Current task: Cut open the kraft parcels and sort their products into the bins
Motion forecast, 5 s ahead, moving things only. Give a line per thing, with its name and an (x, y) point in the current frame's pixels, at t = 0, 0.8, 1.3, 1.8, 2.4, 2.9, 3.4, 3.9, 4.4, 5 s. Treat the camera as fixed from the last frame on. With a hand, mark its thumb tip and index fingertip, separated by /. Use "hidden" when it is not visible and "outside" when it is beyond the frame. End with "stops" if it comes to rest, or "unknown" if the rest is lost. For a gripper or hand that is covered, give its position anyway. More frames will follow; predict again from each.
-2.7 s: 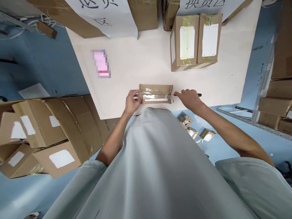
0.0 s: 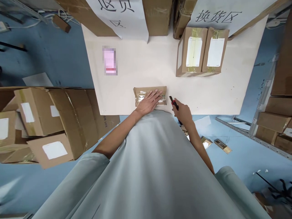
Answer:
small taped kraft parcel: (150, 96) (151, 97) (152, 98) (151, 101) (150, 101) (152, 98) (155, 96) (154, 90) (153, 94) (155, 89)
red and black utility knife: (176, 107) (178, 106) (179, 105) (184, 107) stops
left hand: (158, 102)/(163, 97) (159, 103)/(165, 98) (159, 105)/(164, 99) (152, 111)/(157, 102) (142, 107)/(139, 99) (139, 104)/(140, 97) (141, 105)/(142, 103) (137, 98)/(140, 102) (145, 96)/(150, 95) (136, 88)/(144, 86)

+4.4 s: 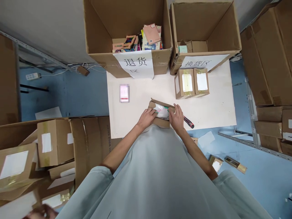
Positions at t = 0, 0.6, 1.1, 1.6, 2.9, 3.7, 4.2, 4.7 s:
left hand: (154, 116)/(158, 115) (147, 110)/(153, 108) (147, 112)/(151, 109) (155, 119)/(156, 109) (152, 109)/(151, 104) (164, 113)/(165, 108) (162, 115)/(163, 109) (162, 116)/(162, 108)
right hand: (171, 112)/(169, 109) (167, 114)/(166, 109) (175, 114)/(174, 109) (170, 123)/(176, 111) (168, 123)/(173, 109) (165, 121)/(171, 107) (164, 122)/(170, 108) (169, 114)/(175, 106)

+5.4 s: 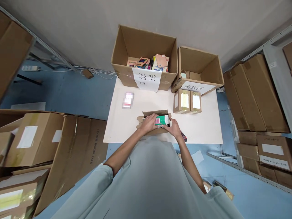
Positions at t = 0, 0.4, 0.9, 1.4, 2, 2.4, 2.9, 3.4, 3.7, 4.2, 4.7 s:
small taped kraft parcel: (154, 123) (153, 123) (148, 125) (146, 129) (144, 130) (148, 127) stops
green and pink product box: (159, 120) (154, 123) (148, 125) (148, 127) (167, 120) (173, 117) (181, 111) (189, 113) (188, 112) (184, 109) (186, 109)
left hand: (158, 125)/(159, 118) (154, 126)/(156, 121) (149, 129)/(153, 123) (150, 130)/(154, 123) (151, 128)/(151, 112) (162, 127)/(160, 119) (174, 126)/(166, 115) (173, 120)/(173, 120) (178, 123)/(174, 118) (176, 122)/(167, 117) (180, 123)/(172, 115)
right hand: (162, 125)/(167, 118) (157, 128)/(162, 125) (152, 125)/(163, 119) (153, 124)/(161, 124) (177, 118)/(180, 117) (180, 108)/(180, 103) (179, 108)/(186, 100) (190, 109)/(185, 102) (189, 109)/(184, 103) (181, 114)/(185, 103) (181, 113)/(185, 108)

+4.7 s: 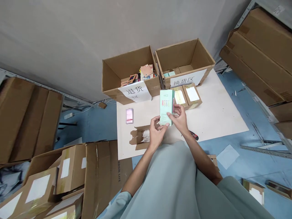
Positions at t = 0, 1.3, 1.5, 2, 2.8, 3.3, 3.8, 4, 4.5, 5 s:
small taped kraft parcel: (142, 137) (142, 137) (142, 137) (142, 137) (142, 137) (142, 137) (147, 137) (146, 137) (171, 153) outside
green and pink product box: (167, 108) (170, 99) (170, 77) (165, 62) (167, 73) stops
left hand: (169, 123)/(160, 118) (170, 109)/(165, 106) (172, 86)/(169, 84) (168, 72)/(167, 67) (150, 102)/(153, 99) (130, 124)/(131, 119) (133, 133)/(137, 134) (132, 132)/(139, 133) (163, 141)/(167, 138) (229, 206)/(227, 202)
right hand: (167, 113)/(173, 106) (173, 110)/(172, 102) (173, 86)/(173, 81) (167, 67)/(165, 64) (172, 75)/(171, 73) (169, 78)/(169, 76) (165, 132)/(166, 130) (160, 134)/(161, 130) (185, 159)/(192, 151) outside

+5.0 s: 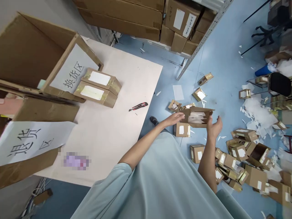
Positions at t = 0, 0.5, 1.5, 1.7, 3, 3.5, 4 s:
kraft parcel with white labels and yellow tape: (95, 94) (95, 94) (95, 94) (106, 97) (123, 132) (123, 133) (120, 130)
left hand: (185, 115)/(185, 115) (155, 102)/(155, 100) (91, 110)/(86, 107) (91, 95)/(81, 88) (123, 146)/(115, 146) (110, 149)/(112, 147) (121, 148)/(119, 146)
right hand: (211, 115)/(216, 115) (163, 92)/(164, 92) (109, 102)/(116, 106) (114, 105)/(120, 107) (128, 128)/(124, 124) (117, 124)/(125, 124) unknown

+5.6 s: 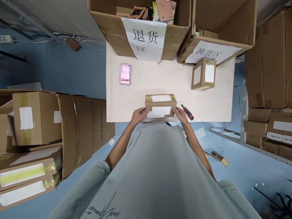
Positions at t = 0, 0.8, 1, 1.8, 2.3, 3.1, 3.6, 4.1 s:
kraft parcel with white labels and yellow tape: (161, 106) (158, 98) (159, 99) (158, 98) (143, 96) (158, 99) (167, 97) (170, 101)
left hand: (150, 110)/(149, 108) (146, 109)/(143, 102) (149, 109)/(148, 101) (149, 112)/(151, 103) (134, 107)/(134, 104) (147, 105)/(144, 102) (152, 98)/(150, 97) (174, 93)/(171, 87)
right hand: (173, 109)/(171, 107) (171, 106)/(170, 106) (173, 106)/(172, 107) (172, 105)/(171, 108) (143, 107)/(143, 108) (168, 106)/(168, 108) (182, 101)/(178, 97) (206, 89)/(205, 88)

